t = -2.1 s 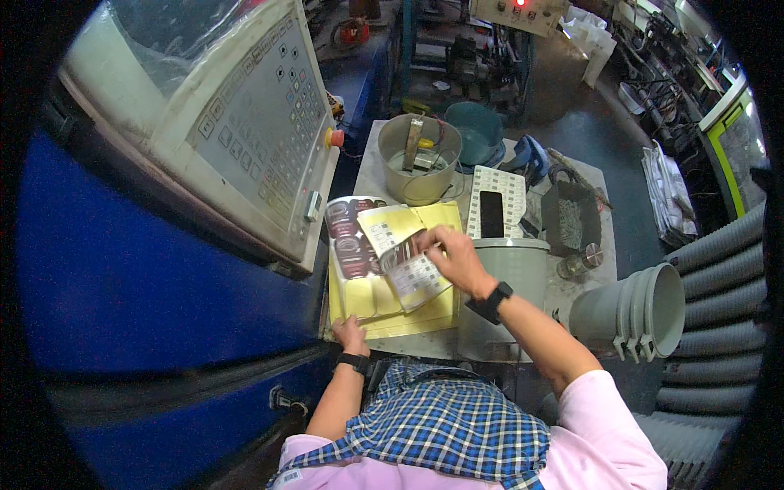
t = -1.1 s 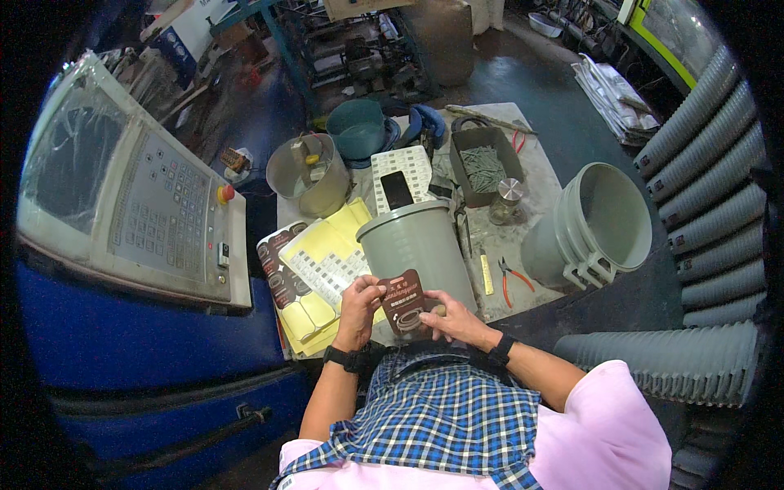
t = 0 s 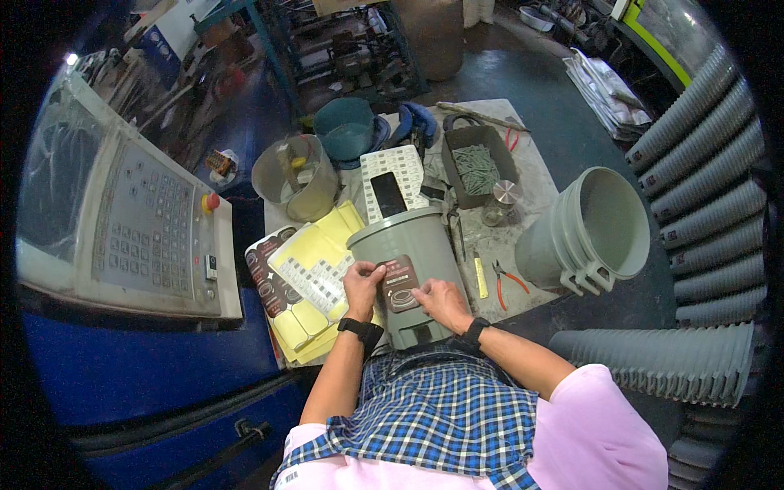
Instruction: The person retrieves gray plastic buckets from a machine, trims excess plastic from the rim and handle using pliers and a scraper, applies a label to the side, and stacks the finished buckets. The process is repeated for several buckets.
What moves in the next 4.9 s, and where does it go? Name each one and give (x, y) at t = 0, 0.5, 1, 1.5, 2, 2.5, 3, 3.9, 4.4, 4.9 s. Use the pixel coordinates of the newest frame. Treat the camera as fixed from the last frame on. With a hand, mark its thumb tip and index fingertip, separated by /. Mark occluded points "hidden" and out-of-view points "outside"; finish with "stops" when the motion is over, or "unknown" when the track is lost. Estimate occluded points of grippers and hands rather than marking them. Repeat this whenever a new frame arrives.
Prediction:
dark red product label: (399, 284) (401, 281) (406, 279) (410, 308) hidden hidden hidden hidden hidden hidden
gray plastic bucket: (408, 273) (409, 274) (412, 272) (425, 287) (470, 338) (659, 184) (621, 204) (609, 209) stops
blue sliding machine door with black handle: (196, 453) (196, 453) (196, 453) (196, 453) (196, 453) (196, 453) (196, 453) (196, 453) (147, 456) outside
left hand: (383, 268)/(376, 268) (390, 276)/(362, 268) (400, 306)/(376, 298) (390, 230)/(386, 250) (480, 402)/(441, 403) (378, 370)/(385, 370) (364, 342)/(375, 349) (199, 449)/(201, 446) (217, 420)/(225, 431) (252, 476)/(264, 483)
right hand: (414, 291)/(425, 299) (417, 291)/(439, 294) (414, 291)/(435, 287) (441, 307)/(454, 310) (490, 279)/(483, 260) (722, 262)/(723, 243) (679, 233)/(683, 223) (649, 276)/(644, 269) (428, 381)/(426, 373) (408, 396)/(402, 387)

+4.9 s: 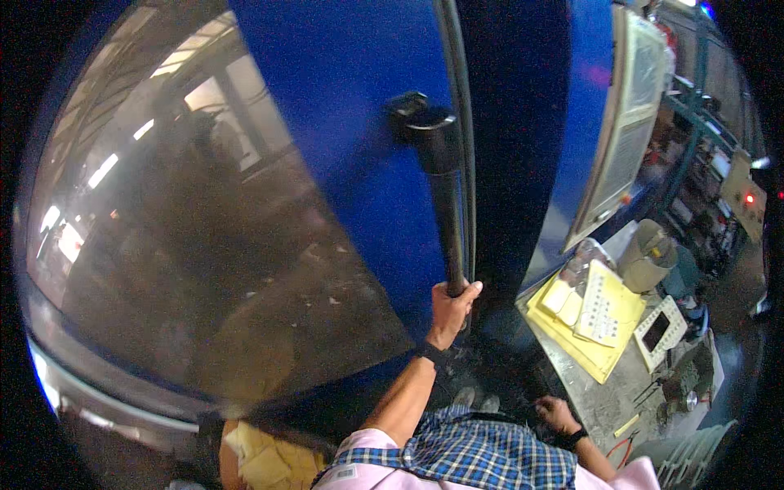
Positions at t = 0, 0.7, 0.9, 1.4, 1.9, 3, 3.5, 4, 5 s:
gray plastic bucket: hidden (290, 102) (290, 102) (290, 102) (293, 102) (342, 255) (499, 321) (625, 316) (572, 371)
blue sliding machine door with black handle: (331, 220) (193, 425) hidden hidden hidden hidden (211, 353) (319, 285) (470, 202)
orange-handled cutting pliers: (622, 448) (622, 448) (622, 448) (622, 448) (622, 448) (622, 448) (622, 448) (622, 448) (623, 431)
left hand: (475, 286)/(466, 302) (262, 414)/(257, 410) (227, 428)/(228, 428) (184, 371)/(187, 375) (178, 357)/(183, 363) (208, 399)/(214, 408) (259, 371)/(268, 380) (370, 319)/(366, 314) (481, 247)/(459, 272)
right hand: (536, 411)/(539, 402) (481, 299)/(478, 296) (412, 250)/(410, 247) (296, 136)/(293, 135) (302, 129)/(305, 130) (351, 247)/(347, 234) (527, 324)/(535, 303) (634, 380)/(640, 375) (611, 439)/(617, 440)

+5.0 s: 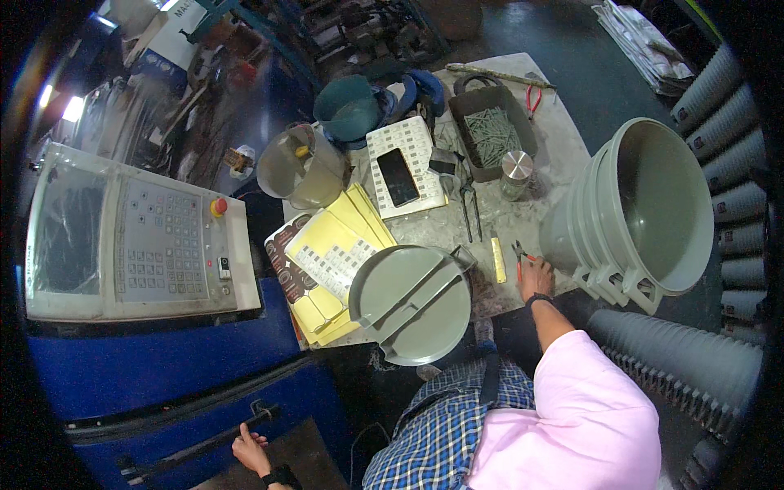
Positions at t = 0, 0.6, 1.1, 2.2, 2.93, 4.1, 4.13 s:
gray plastic bucket: (413, 304) (407, 292) (389, 279) (416, 265) (408, 271) (399, 283) (399, 283)
orange-handled cutting pliers: (523, 260) (494, 285) (499, 281) (468, 288) (434, 264) (532, 269) (533, 268)
left hand: (239, 422)/(257, 437) (453, 351)/(444, 335) (395, 346)/(400, 339) (414, 339)/(410, 332) (408, 323)/(406, 315) (333, 241)/(333, 239) (324, 263)/(325, 262)
right hand: (523, 276)/(530, 267) (519, 281)/(524, 281) (485, 292)/(489, 284) (458, 295)/(456, 284) (432, 285)/(436, 261) (532, 290)/(537, 278) (527, 285)/(533, 273)

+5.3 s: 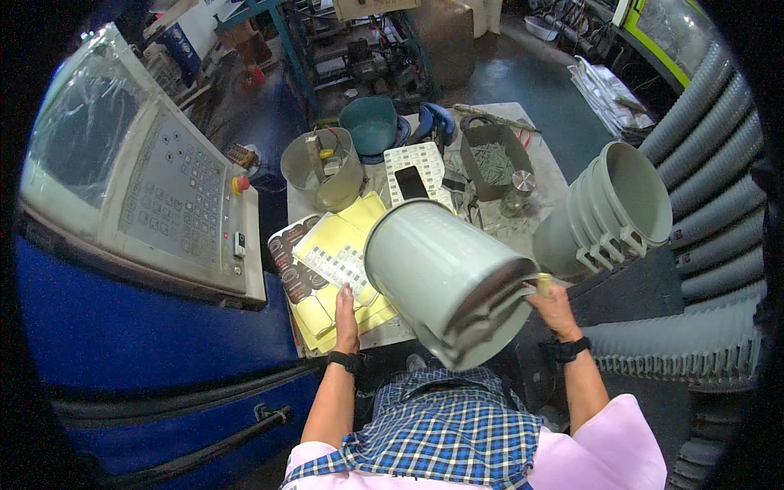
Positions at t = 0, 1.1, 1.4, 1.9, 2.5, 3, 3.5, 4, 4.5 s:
gray plastic bucket: (448, 282) (499, 334) (490, 323) (408, 313) (400, 271) (397, 263) (403, 261) (405, 242) (416, 252)
yellow scraper knife: (543, 284) (565, 281) (540, 270) (499, 253) (459, 194) (404, 251) (389, 237) (426, 161) (479, 199)
gray wiping rag: (454, 183) (454, 183) (454, 183) (454, 183) (457, 180) (392, 250) (381, 249) (409, 179) (448, 184)
left hand: (351, 291)/(355, 286) (414, 349)/(447, 325) (456, 377)/(451, 346) (399, 357)/(390, 347) (408, 318)/(396, 322) (420, 296)/(405, 301) (416, 291)/(406, 287) (420, 289)/(409, 280) (414, 306)/(404, 298)
right hand: (530, 296)/(529, 285) (548, 303)/(545, 300) (550, 303)/(550, 298) (492, 259)/(491, 257) (465, 196)/(464, 193) (396, 263)/(385, 239) (384, 253)/(384, 238) (415, 172)/(415, 162) (470, 202)/(466, 204)

